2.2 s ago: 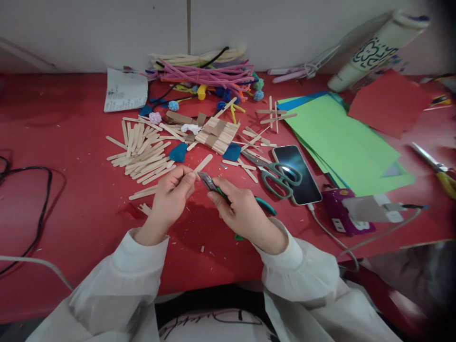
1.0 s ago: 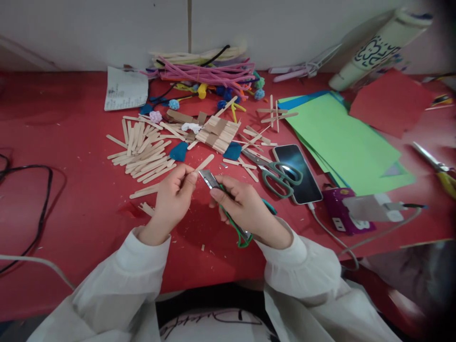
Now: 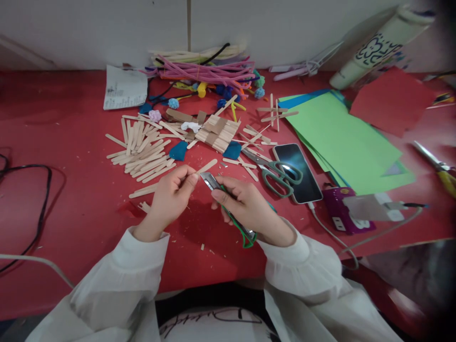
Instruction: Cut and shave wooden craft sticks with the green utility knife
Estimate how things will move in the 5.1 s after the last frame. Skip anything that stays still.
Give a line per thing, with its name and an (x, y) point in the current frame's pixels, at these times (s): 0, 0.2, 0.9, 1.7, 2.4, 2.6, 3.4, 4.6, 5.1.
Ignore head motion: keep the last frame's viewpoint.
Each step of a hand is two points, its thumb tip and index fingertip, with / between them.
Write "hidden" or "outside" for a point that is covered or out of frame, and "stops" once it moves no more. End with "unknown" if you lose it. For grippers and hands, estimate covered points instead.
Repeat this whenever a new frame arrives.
green utility knife: (227, 204) (225, 198) (248, 186) (231, 187) (227, 191) (225, 194) (238, 186) (233, 203) (224, 208)
wooden craft stick: (200, 172) (200, 173) (204, 176) (208, 178) (203, 178) (204, 182) (210, 174) (190, 167) (195, 170)
left hand: (197, 175)/(194, 186) (196, 176)/(195, 185) (201, 178)/(199, 188) (200, 179)/(201, 183) (196, 180)/(197, 183) (195, 182)/(197, 185) (188, 182)/(187, 187) (190, 170)/(189, 175) (194, 174)/(195, 177)
right hand: (212, 191)/(206, 190) (213, 194)/(207, 191) (234, 171)/(232, 169) (215, 183)/(223, 191) (211, 188)/(223, 197) (210, 189)/(222, 198) (221, 178)/(228, 187) (222, 177)/(221, 185) (207, 187)/(215, 197)

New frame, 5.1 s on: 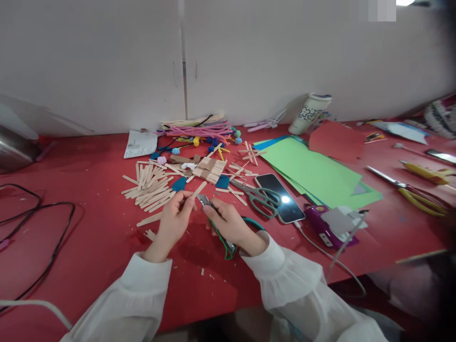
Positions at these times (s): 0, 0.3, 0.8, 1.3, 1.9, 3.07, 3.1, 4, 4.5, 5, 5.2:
green utility knife: (219, 224) (218, 226) (215, 220) (214, 218) (216, 224) (210, 222) (211, 220) (218, 227) (216, 220) (213, 219) (217, 228)
left hand: (194, 197)/(195, 201) (195, 199)/(196, 202) (192, 199)/(191, 209) (191, 200)/(189, 210) (192, 201)/(193, 207) stops

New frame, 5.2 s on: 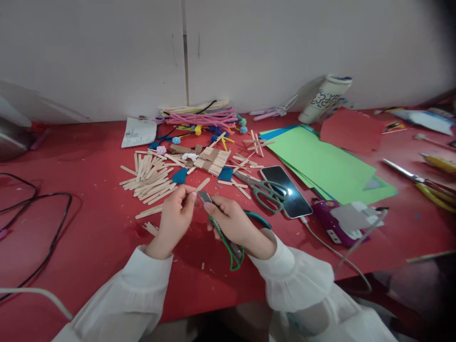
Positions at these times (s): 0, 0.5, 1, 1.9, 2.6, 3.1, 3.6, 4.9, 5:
green utility knife: (219, 223) (218, 223) (215, 212) (231, 211) (226, 203) (223, 205) (233, 205) (220, 211) (221, 210)
wooden craft stick: (197, 190) (197, 189) (196, 191) (207, 200) (202, 196) (202, 200) (207, 195) (198, 186) (198, 187)
left hand: (194, 193)/(195, 198) (194, 194)/(195, 199) (193, 193)/(194, 200) (206, 200)/(207, 204) (201, 198)/(201, 202) (199, 202)/(200, 207) (193, 200)/(194, 207) (193, 191)/(194, 193) (195, 191)/(196, 194)
right hand: (205, 204)/(207, 212) (204, 204)/(207, 213) (206, 206)/(208, 214) (214, 190)/(222, 201) (212, 198)/(221, 208) (208, 203)/(218, 212) (218, 188)/(224, 198) (206, 208)/(217, 215) (207, 207)/(219, 214)

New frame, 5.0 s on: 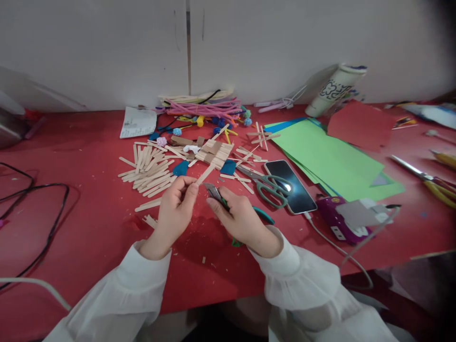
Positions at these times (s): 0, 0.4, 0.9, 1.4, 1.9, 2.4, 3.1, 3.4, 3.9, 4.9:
green utility knife: (224, 204) (223, 203) (225, 206) (225, 216) (223, 215) (221, 209) (217, 208) (217, 208) (224, 213) (220, 209)
left hand: (196, 184)/(197, 187) (197, 186)/(198, 189) (197, 185)/(199, 189) (199, 188)/(202, 191) (198, 187)/(199, 198) stops
right hand: (209, 201)/(221, 208) (211, 201)/(220, 206) (209, 199)/(221, 208) (206, 198)/(213, 207) (204, 201)/(214, 212) (204, 202)/(216, 210) (207, 204)/(212, 209) (209, 204)/(213, 208) (205, 200)/(215, 211) (206, 202)/(217, 210)

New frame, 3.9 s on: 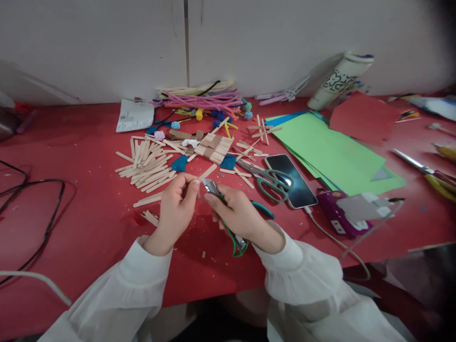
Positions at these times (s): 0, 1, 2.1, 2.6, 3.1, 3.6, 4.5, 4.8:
green utility knife: (224, 208) (220, 204) (229, 204) (229, 191) (227, 189) (229, 187) (230, 179) (230, 186)
wooden craft stick: (202, 178) (199, 180) (195, 174) (208, 178) (210, 181) (212, 181) (208, 169) (203, 170)
left hand: (197, 180)/(197, 191) (195, 183)/(196, 191) (207, 185)/(208, 187) (206, 192)/(211, 194) (203, 195)/(209, 187) (206, 192)/(209, 189) (207, 185)/(210, 188) (206, 181)/(207, 181)
right hand: (204, 195)/(215, 206) (206, 197)/(217, 205) (213, 182)/(216, 188) (213, 188)/(212, 187) (213, 186)/(217, 194) (215, 187)/(220, 193) (216, 175)/(218, 179) (212, 176)/(219, 180)

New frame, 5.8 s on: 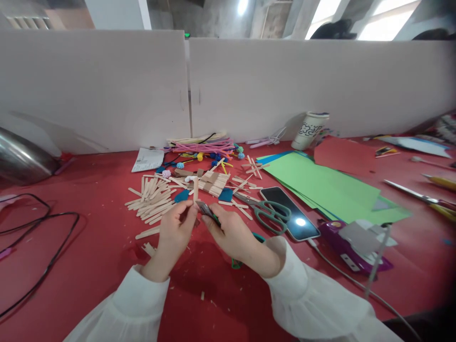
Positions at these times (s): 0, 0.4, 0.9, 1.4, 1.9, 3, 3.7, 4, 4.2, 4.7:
green utility knife: (215, 220) (216, 221) (216, 221) (218, 225) (224, 236) (226, 238) (228, 240) (226, 242) (221, 226) (220, 225)

